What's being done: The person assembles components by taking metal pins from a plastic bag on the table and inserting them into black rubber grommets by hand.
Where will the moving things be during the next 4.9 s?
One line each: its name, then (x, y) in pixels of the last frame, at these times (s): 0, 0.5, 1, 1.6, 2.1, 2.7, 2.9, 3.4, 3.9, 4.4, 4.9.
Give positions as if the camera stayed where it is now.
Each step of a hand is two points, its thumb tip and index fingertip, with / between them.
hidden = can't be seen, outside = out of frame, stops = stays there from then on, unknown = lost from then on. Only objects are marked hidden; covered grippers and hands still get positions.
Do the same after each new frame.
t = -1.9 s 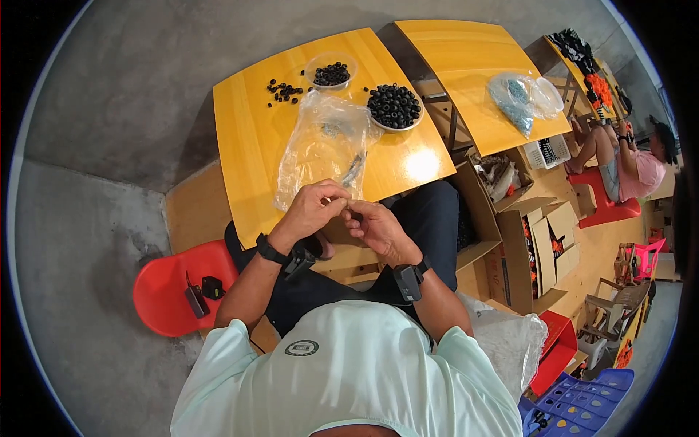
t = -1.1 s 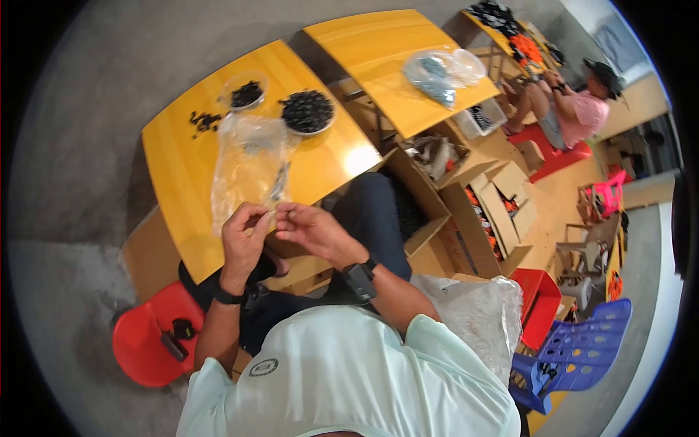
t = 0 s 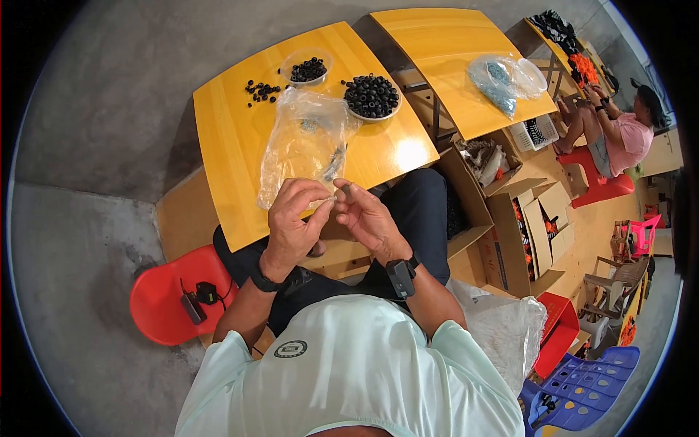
black rubber grommet: (341, 194) (337, 198) (335, 198) (332, 198) (332, 204) (332, 201) (333, 200) (352, 194) (350, 191) (333, 195) (332, 211)
small black rubber ring: hidden hidden hidden hidden hidden hidden hidden hidden hidden (291, 169) (325, 207)
left hand: (327, 203)/(326, 195) (329, 202)/(327, 195) (327, 198)/(325, 192) (323, 203)/(322, 195) (323, 207)/(323, 198) (330, 209)/(336, 195) (319, 205)/(323, 188) (241, 126)/(240, 126) (250, 111)/(250, 108) (287, 172)/(294, 162) (322, 214)/(327, 201)
right hand: (357, 186)/(336, 185) (347, 194)/(332, 188) (338, 200)/(325, 198) (339, 198)/(327, 195) (338, 204)/(326, 199) (340, 201)/(330, 196) (339, 200)/(329, 196) (356, 195)/(347, 191) (353, 190)/(345, 188) (339, 196)/(329, 192) (338, 212)/(326, 207)

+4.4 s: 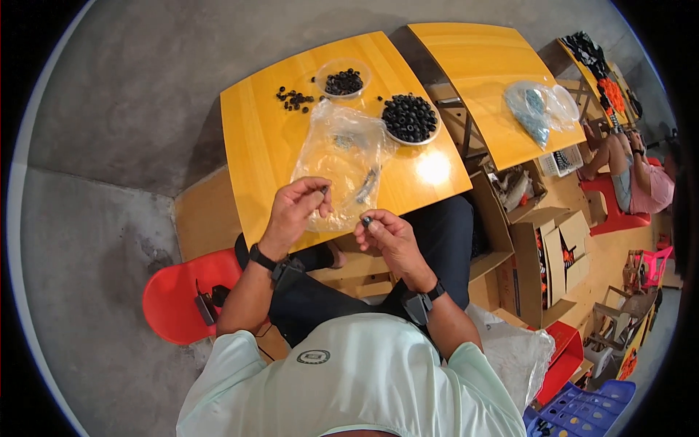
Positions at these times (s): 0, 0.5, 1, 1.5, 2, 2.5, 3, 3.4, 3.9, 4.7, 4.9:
black rubber grommet: (366, 222) (364, 239) (363, 243) (368, 243) (368, 249) (367, 249) (365, 245) (363, 245) (363, 246) (355, 241) (354, 242)
small black rubber ring: (324, 191) (358, 234) (357, 241) (362, 247) (362, 248) (363, 248) (358, 244) (358, 245) hidden hidden hidden
left hand: (320, 194)/(328, 184) (355, 242)/(361, 229) (351, 243)/(362, 238) (364, 251)/(372, 237) (360, 253)/(370, 241) (362, 253)/(373, 240) (360, 249)/(370, 238) (358, 248)/(366, 235) (358, 249)/(369, 232) (359, 250)/(359, 225) (358, 249)/(359, 225)
right hand: (372, 223)/(362, 217) (370, 241)/(358, 234) (369, 245)/(357, 238) (374, 245)/(362, 237) (376, 250)/(362, 241) (374, 249)/(361, 240) (368, 248)/(360, 239) (367, 248)/(358, 241) (367, 247)/(357, 241) (360, 243)/(352, 237) (360, 241)/(352, 240)

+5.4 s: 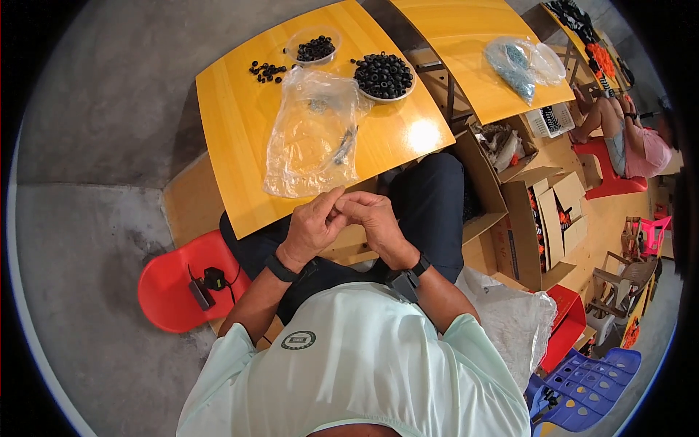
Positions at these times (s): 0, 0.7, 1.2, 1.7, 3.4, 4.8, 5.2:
left hand: (344, 214)/(342, 188) (339, 210)/(340, 184) (336, 208)/(338, 185) (344, 214)/(342, 191) (341, 205)/(340, 190) (345, 191)/(351, 184) (337, 174)/(342, 180)
right hand: (340, 203)/(335, 206) (336, 199)/(334, 201) (335, 201)/(332, 201) (345, 202)/(335, 202) (351, 191)/(333, 194) (339, 205)/(329, 195) (328, 201)/(320, 193)

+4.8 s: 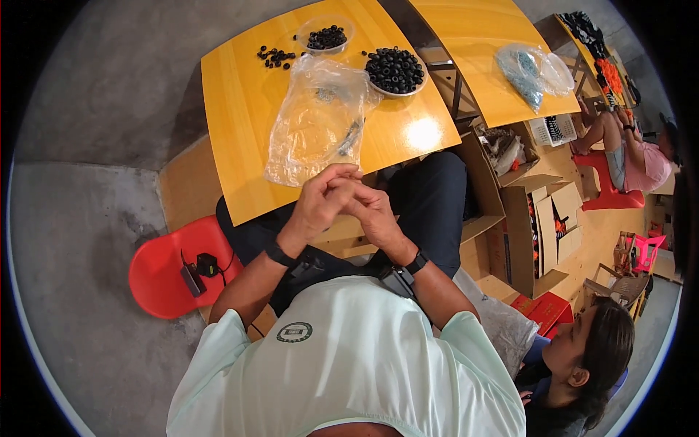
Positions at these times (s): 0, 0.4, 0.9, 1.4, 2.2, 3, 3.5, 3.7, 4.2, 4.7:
left hand: (350, 183)/(356, 177) (343, 166)/(348, 172) (329, 165)/(341, 170) (331, 198)/(338, 182) (344, 173)/(348, 174) (343, 164)/(354, 171) (349, 166)/(362, 173) (346, 166)/(360, 174) (359, 166)/(368, 172) (350, 167)/(356, 169)
right hand: (342, 196)/(332, 186) (332, 192)/(324, 184) (329, 201)/(322, 179) (336, 194)/(327, 177) (332, 193)/(326, 186) (336, 188)/(331, 180) (338, 189)/(333, 183) (338, 190)/(332, 183) (344, 188)/(339, 180) (336, 194)/(332, 185)

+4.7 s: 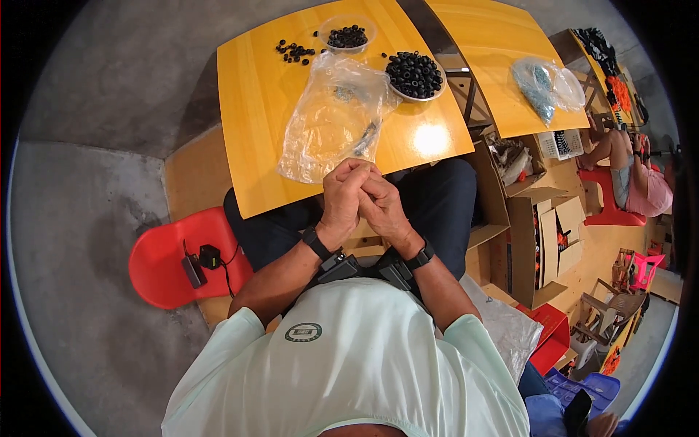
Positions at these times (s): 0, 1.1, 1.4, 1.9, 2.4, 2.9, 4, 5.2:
black rubber grommet: hidden (369, 171) (370, 180) (366, 181) (367, 185) (364, 184) hidden hidden
left hand: (366, 168)/(371, 170) (373, 178)/(366, 152) (368, 189)/(370, 173) (360, 188)/(364, 175) (363, 192)/(367, 179) (360, 192)/(369, 182) (340, 175)/(354, 185) (332, 164)/(349, 176)
right hand: (351, 193)/(347, 184) (378, 170)/(360, 161) (382, 177)/(363, 173) (377, 177)/(360, 178) (379, 177)/(355, 185) (371, 182)/(352, 187) (330, 201)/(339, 191) (334, 192)/(335, 186)

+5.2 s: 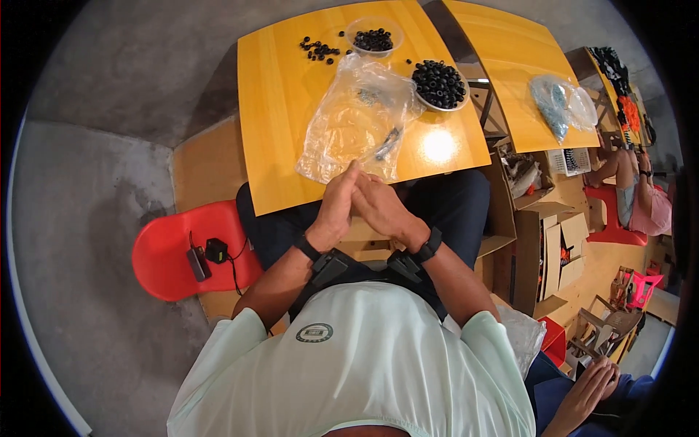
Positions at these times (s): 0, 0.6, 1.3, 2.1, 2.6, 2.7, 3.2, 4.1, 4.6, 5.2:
black rubber grommet: hidden hidden hidden hidden (536, 220) (532, 213) (518, 205) (454, 199) (431, 187) (418, 174)
small black rubber ring: hidden hidden hidden hidden (314, 83) (311, 84) (332, 108) (428, 188) (429, 207) (413, 189)
left hand: (352, 167)/(368, 180) (323, 131)/(328, 139) (313, 65)/(314, 58) (309, 77)/(308, 75) (312, 83)/(310, 83) (310, 85)/(309, 86) (329, 111)/(329, 108) (425, 198)/(431, 183) (419, 213)/(429, 197) (411, 198)/(414, 183)
right hand: (352, 195)/(353, 188) (510, 203)/(499, 209) (494, 220)/(489, 220) (537, 227)/(529, 213) (542, 220)/(530, 223) (538, 214)/(526, 217) (524, 207)/(516, 197) (466, 204)/(450, 192) (432, 189)/(420, 184) (426, 176)/(414, 169)

